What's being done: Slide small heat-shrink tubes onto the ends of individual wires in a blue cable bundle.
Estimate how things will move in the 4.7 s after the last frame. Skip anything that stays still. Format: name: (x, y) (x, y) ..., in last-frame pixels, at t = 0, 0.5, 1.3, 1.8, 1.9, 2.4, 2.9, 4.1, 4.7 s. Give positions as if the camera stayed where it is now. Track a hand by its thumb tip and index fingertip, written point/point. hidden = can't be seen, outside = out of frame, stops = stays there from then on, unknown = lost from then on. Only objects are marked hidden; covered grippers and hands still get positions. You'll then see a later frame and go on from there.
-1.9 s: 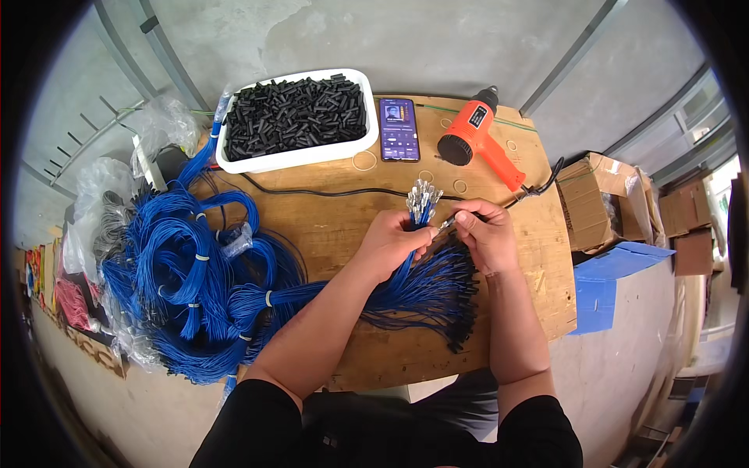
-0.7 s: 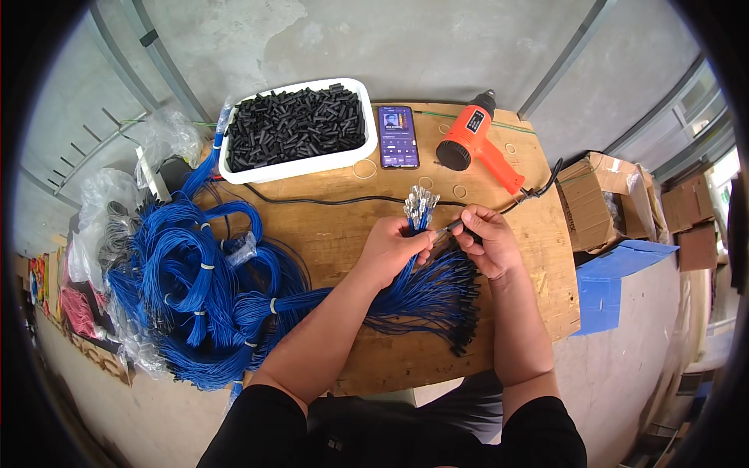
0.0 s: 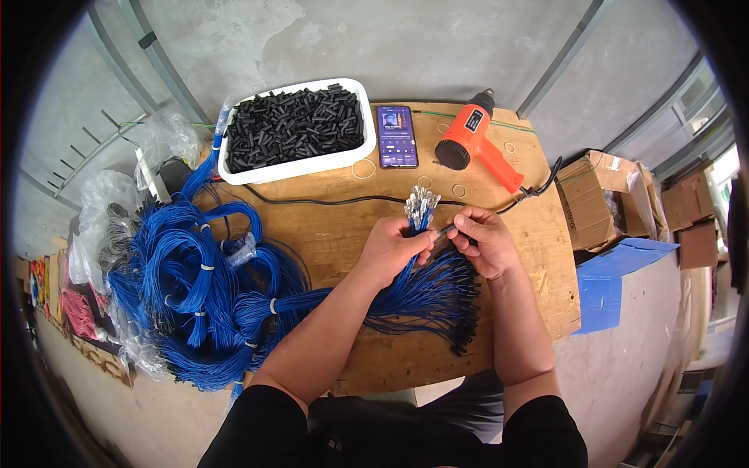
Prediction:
handful of black heat-shrink tubes: (472, 240) (475, 220) (469, 223) (481, 229) (480, 229) (482, 225) (481, 225) (471, 219) (474, 222)
small black heat-shrink tube: hidden hidden hidden hidden hidden (473, 204) (469, 206) (448, 217) (444, 223)
left hand: (435, 233)/(431, 242) (435, 236)/(429, 232) (434, 233)/(432, 233) (431, 230)/(428, 235) (431, 230)/(429, 235) (430, 229)/(426, 236) (429, 227)/(427, 230) (426, 225)/(424, 228) (430, 231)/(428, 234)
right hand: (459, 216)/(455, 221) (455, 216)/(455, 214) (449, 222)/(449, 223) (474, 206)/(467, 194) (473, 204)/(468, 193) (483, 199)/(468, 197) (480, 201)/(467, 199) (455, 217)/(450, 209) (452, 220)/(448, 212)

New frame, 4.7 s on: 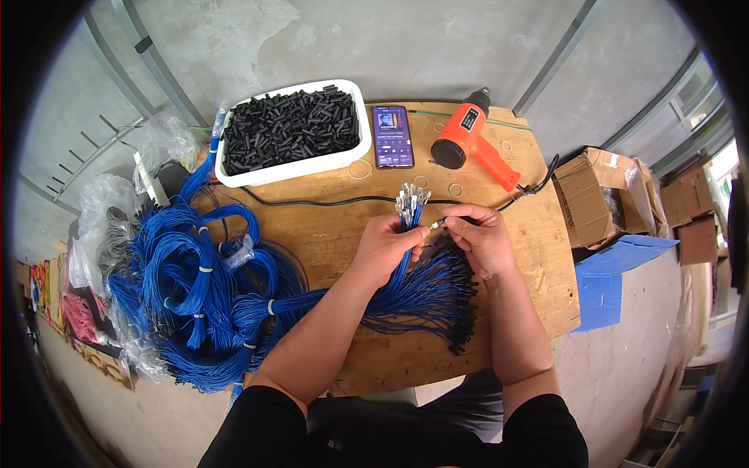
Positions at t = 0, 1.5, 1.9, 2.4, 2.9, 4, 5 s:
handful of black heat-shrink tubes: (470, 221) (471, 237) (474, 232) (478, 225) (479, 216) (482, 225) (473, 228)
left hand: (427, 231)/(425, 234) (431, 235)/(429, 242) (432, 236)/(432, 238) (434, 240)/(434, 239) (437, 242)/(442, 241) (430, 229)/(426, 233) (428, 225)/(425, 229)

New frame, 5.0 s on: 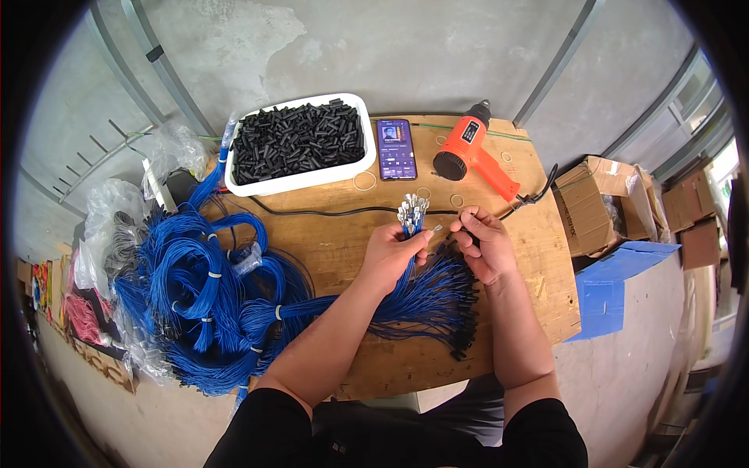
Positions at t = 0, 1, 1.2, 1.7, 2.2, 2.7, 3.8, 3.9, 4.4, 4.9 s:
handful of black heat-shrink tubes: (474, 238) (478, 246) (478, 239) (496, 230) (494, 230) (478, 222) (473, 228) (473, 228) (472, 229) (474, 240)
small black heat-shrink tube: hidden (462, 216) (463, 216) (490, 206) (483, 206) (456, 217) (445, 228) (445, 228) (443, 232) (451, 225)
right hand: (468, 213)/(463, 212) (470, 215)/(463, 206) (472, 213)/(464, 208) (496, 205)/(490, 202) (495, 204)/(491, 200) (463, 218)/(459, 213) (453, 226)/(448, 218) (452, 226)/(448, 219) (450, 225)/(447, 222) (467, 214)/(457, 217)

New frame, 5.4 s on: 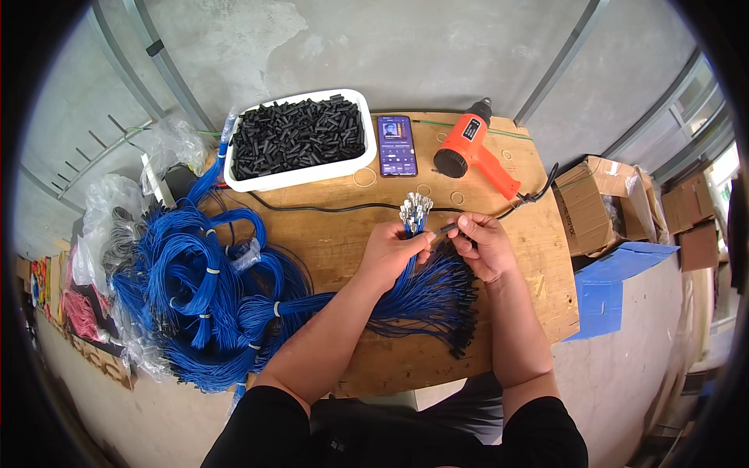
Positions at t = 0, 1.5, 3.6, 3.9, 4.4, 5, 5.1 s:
handful of black heat-shrink tubes: (472, 242) (475, 241) (471, 237) (472, 223) stops
small black heat-shrink tube: hidden hidden (458, 213) (447, 221) (447, 223) stops
left hand: (432, 236)/(429, 241) (436, 246)/(445, 238) (429, 229)/(426, 235) (428, 229)/(424, 235) (430, 232)/(425, 240) stops
right hand: (461, 218)/(452, 221) (463, 214)/(456, 214) (467, 211)/(459, 204) (455, 220)/(453, 215) stops

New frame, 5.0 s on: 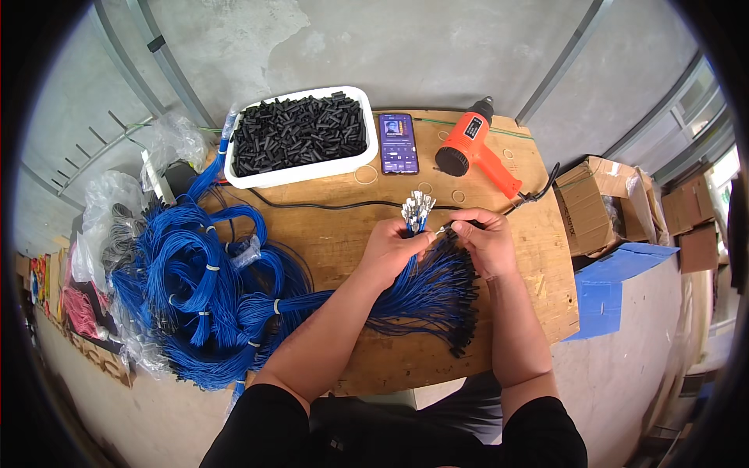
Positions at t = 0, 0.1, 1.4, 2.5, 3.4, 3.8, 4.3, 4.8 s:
handful of black heat-shrink tubes: (476, 225) (477, 225) (471, 243) (478, 223) (473, 225) (471, 224) stops
left hand: (432, 235)/(430, 241) (433, 236)/(430, 241) (432, 234)/(433, 235) (430, 237)/(435, 229) (442, 253)/(448, 249) (440, 243)/(444, 241) stops

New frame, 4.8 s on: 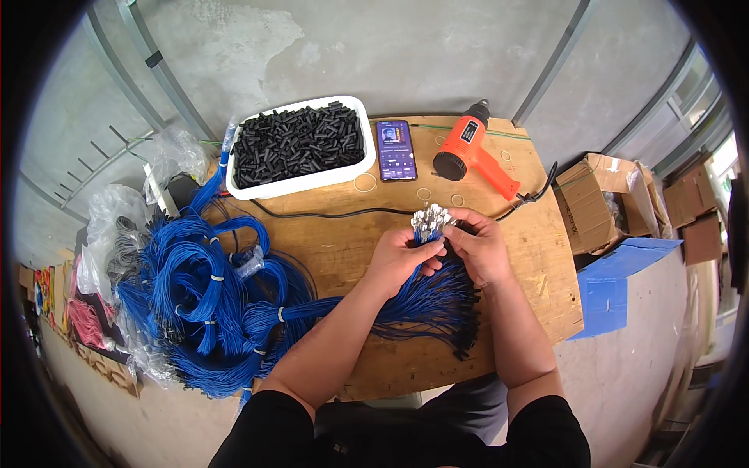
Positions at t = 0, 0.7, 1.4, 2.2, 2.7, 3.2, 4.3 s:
handful of black heat-shrink tubes: (466, 228) (471, 226) (475, 228) (473, 228) (472, 231) (477, 238) (476, 240)
left hand: (439, 243)/(440, 241) (440, 243)/(439, 243) (431, 234)/(430, 238) (428, 232)/(429, 238) (432, 234)/(432, 239) (430, 232)/(428, 239) (427, 229)/(423, 239)
right hand: (447, 228)/(445, 212) (454, 221)/(453, 219) (456, 222)/(450, 213) (453, 224)/(452, 219) (452, 229)/(453, 227) (467, 216)/(460, 214) (465, 218)/(459, 210)

